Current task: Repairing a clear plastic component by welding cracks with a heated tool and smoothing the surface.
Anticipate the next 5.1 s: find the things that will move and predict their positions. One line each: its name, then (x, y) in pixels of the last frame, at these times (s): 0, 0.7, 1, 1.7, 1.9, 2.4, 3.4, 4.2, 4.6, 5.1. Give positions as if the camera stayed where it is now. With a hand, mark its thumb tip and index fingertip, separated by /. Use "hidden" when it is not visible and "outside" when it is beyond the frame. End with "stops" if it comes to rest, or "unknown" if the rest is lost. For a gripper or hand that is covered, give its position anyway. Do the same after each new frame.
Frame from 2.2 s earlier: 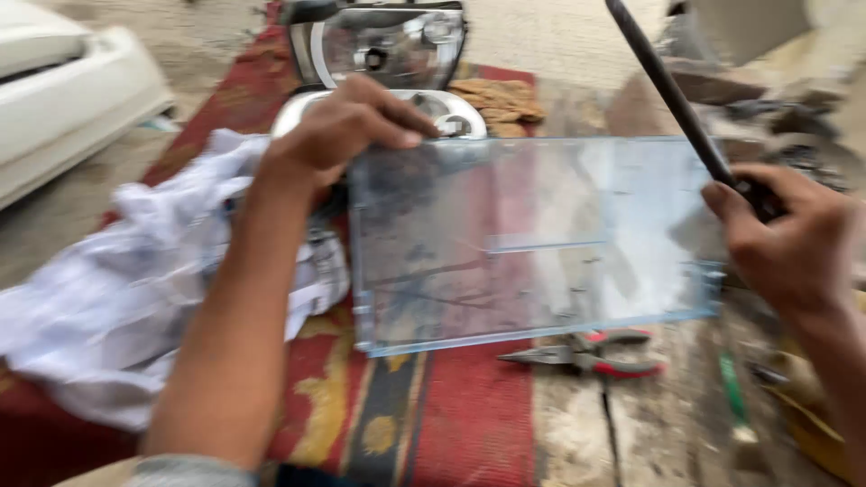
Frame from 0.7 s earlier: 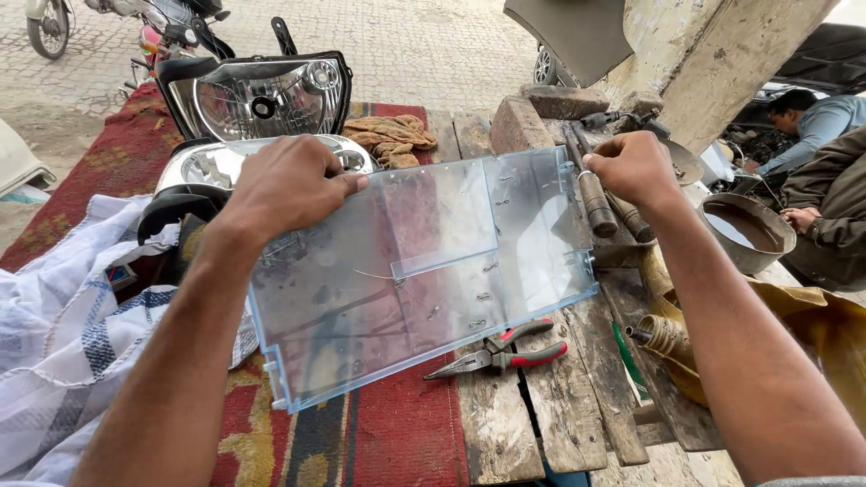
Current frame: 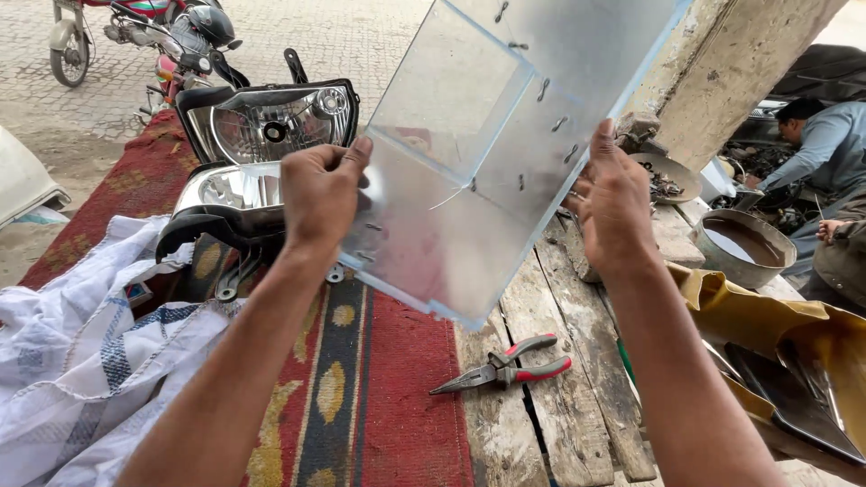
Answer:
clear plastic panel: (507, 129) (489, 126) (484, 133) (479, 137) (471, 138) (467, 137) stops
left hand: (371, 143)/(370, 172) (440, 136)/(455, 170) (444, 159)/(458, 173) (445, 143)/(457, 164) (441, 135)/(453, 159) (442, 143)/(449, 159) (453, 153)/(448, 154) (460, 153)/(453, 153) (447, 155)/(440, 155) (437, 152)/(441, 165)
right hand: (608, 126)/(594, 141) (573, 98)/(543, 127) (563, 104)/(538, 127) (558, 110)/(536, 126) (547, 110)/(527, 124) (545, 111)/(525, 126) (546, 111)/(526, 127) (546, 112)/(526, 123) (615, 129)/(616, 134) (621, 222)/(624, 222)

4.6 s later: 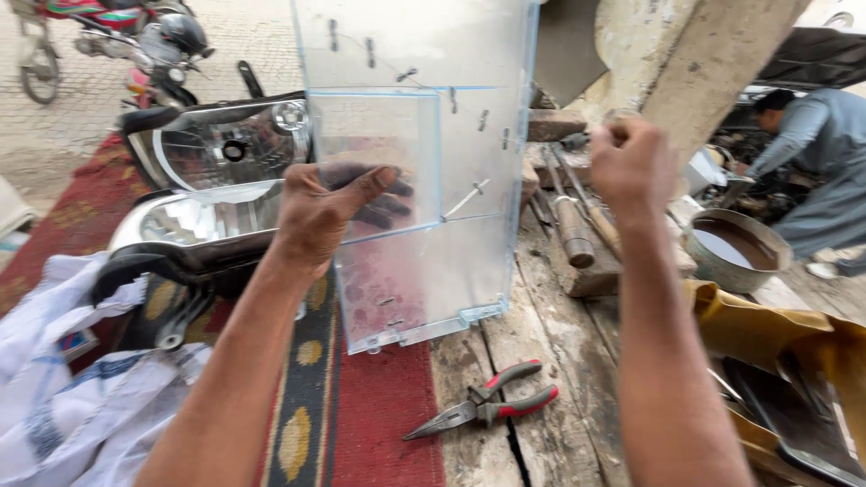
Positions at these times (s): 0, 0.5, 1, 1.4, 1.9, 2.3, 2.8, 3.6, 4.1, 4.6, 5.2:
clear plastic panel: (422, 149) (420, 149) (418, 145) (416, 145) (363, 146) (363, 157) (376, 162) (389, 170) (392, 176) (397, 184) (397, 183)
soldering iron with dark wooden handle: (564, 202) (564, 202) (560, 201) (562, 195) (544, 192) (573, 291) (518, 344) (527, 332) (528, 340) (524, 355) (522, 352)
left hand: (402, 177)/(396, 177) (391, 173)/(398, 187) (400, 172)/(396, 172) (397, 166)/(393, 175) (330, 142)/(341, 146) (333, 147)/(340, 151) (353, 170)/(357, 161) (361, 172)/(367, 165) (365, 174)/(371, 170) stops
right hand: (593, 133)/(594, 138) (606, 228)/(609, 229) (550, 225)/(567, 222) (552, 213)/(565, 215) (531, 199)/(547, 194) (587, 313)/(575, 294) (525, 354)/(520, 310) (526, 342)/(521, 320) (525, 349)/(529, 333) (523, 366)/(536, 354) (526, 363)/(546, 358)

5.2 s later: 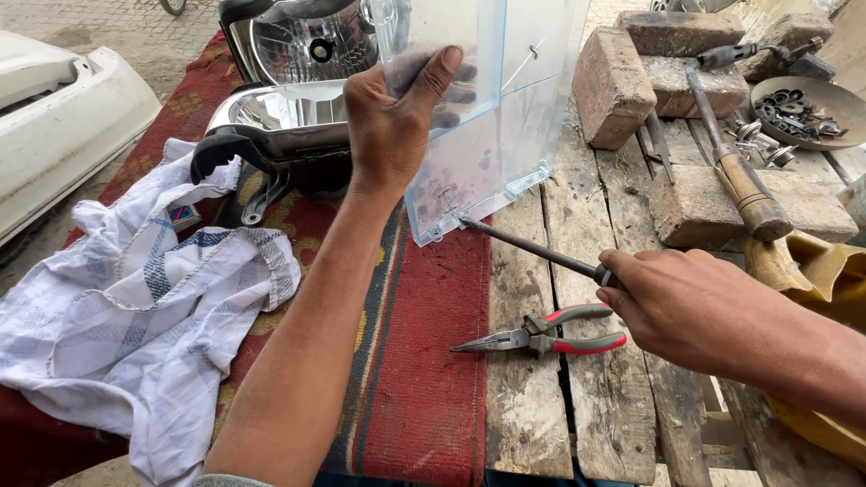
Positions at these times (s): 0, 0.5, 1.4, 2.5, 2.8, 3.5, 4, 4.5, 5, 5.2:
soldering iron with dark wooden handle: (604, 275) (603, 284) (604, 278) (620, 281) (618, 271) (609, 260) (612, 257) (612, 268) (602, 287) (598, 291)
right hand: (602, 298)/(626, 298) (598, 306)/(625, 304) (601, 301)/(630, 293) (620, 277)/(622, 306) (613, 278)/(610, 300) (608, 275)/(599, 249) (609, 271)/(604, 247) (607, 283)/(608, 262) (599, 309)/(625, 301) (593, 314)/(617, 303)

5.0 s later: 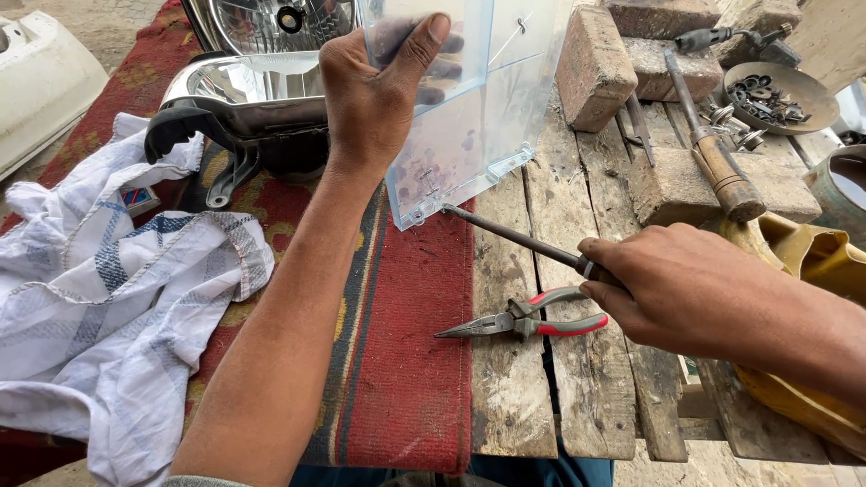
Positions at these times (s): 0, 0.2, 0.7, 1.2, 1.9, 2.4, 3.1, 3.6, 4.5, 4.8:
clear plastic panel: (471, 51) (473, 49) (475, 49) (473, 44) outside outside outside outside outside outside
soldering iron with dark wooden handle: (587, 266) (583, 271) (573, 276) (612, 268) (707, 100) (673, 102) stops
small flat metal blade: hidden hidden hidden hidden hidden hidden hidden (794, 34) (469, 177) (474, 171)
left hand: (442, 20)/(451, 36) (443, 21)/(453, 35) (447, 23)/(455, 37) (446, 19)/(456, 31) (461, 3)/(460, 23) outside/(451, 24) outside outside outside outside
right hand: (584, 289)/(610, 281) (578, 294)/(601, 283) (566, 299)/(592, 294) (609, 291)/(604, 264) (683, 114)/(710, 110) (643, 124)/(669, 124) (809, 115)/(851, 161) (807, 54)/(804, 74) (492, 215)/(466, 175) (492, 207)/(474, 166)

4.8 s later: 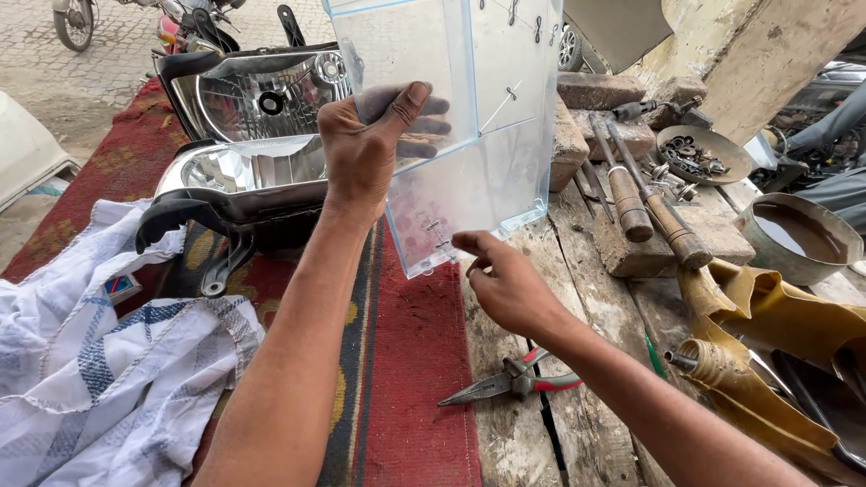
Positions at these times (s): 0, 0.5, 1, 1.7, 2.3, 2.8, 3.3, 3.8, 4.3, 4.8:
clear plastic panel: (460, 78) (454, 68) (436, 46) (415, 33) (419, 24) (421, 11) (420, 23) (420, 18) (434, 19) outside
small flat metal blade: (456, 242) (470, 247) (514, 225) hidden hidden (581, 177) (584, 166) (602, 162) (652, 133) outside
left hand: (424, 87)/(434, 97) (417, 82)/(428, 93) (405, 66)/(408, 75) (369, 58)/(384, 63) (363, 56)/(379, 57) (390, 61)/(413, 62) (369, 66)/(420, 79) (358, 66)/(411, 77) (373, 73)/(428, 77) (401, 85)/(425, 92)
right hand: (476, 275)/(455, 237) (492, 273)/(467, 247) (527, 250)/(511, 226) (501, 288)/(488, 224) (519, 221)/(517, 228) (563, 182)/(560, 177) (566, 174)/(573, 157) (576, 174)/(587, 157) (612, 134)/(619, 120) outside

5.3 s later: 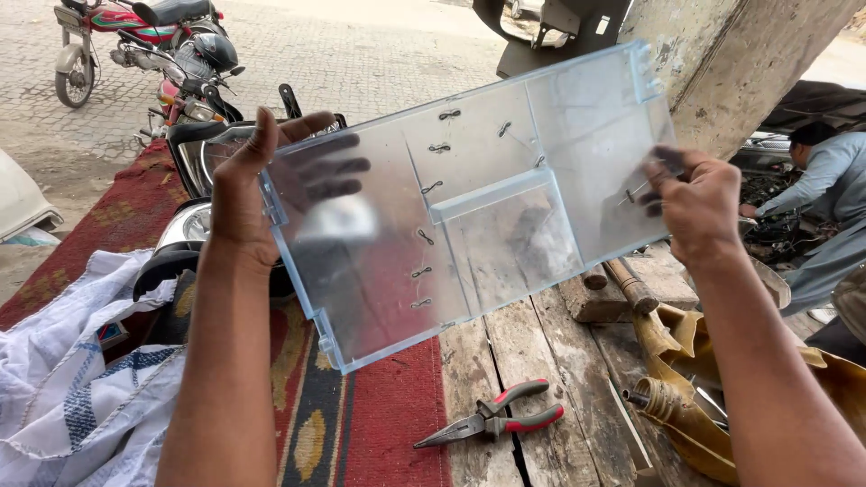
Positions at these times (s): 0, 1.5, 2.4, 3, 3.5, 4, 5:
clear plastic panel: (480, 203) (430, 230) (427, 227) (426, 223) (436, 186) (458, 198) (437, 199)
small flat metal blade: (668, 162) (600, 222) (605, 232) (604, 231) (625, 205) hidden hidden
left hand: (269, 115)/(330, 123) (295, 155)/(272, 161) (289, 136)/(201, 129) (287, 127)/(237, 128) (243, 96)/(187, 93) (143, 95)/(169, 77) (267, 175)/(261, 97)
right hand: (645, 165)/(649, 151) (591, 213)/(596, 206) (599, 234)/(602, 215) (598, 234)/(601, 213) (623, 201)/(623, 185) (628, 171)/(636, 174) (610, 187)/(600, 179)

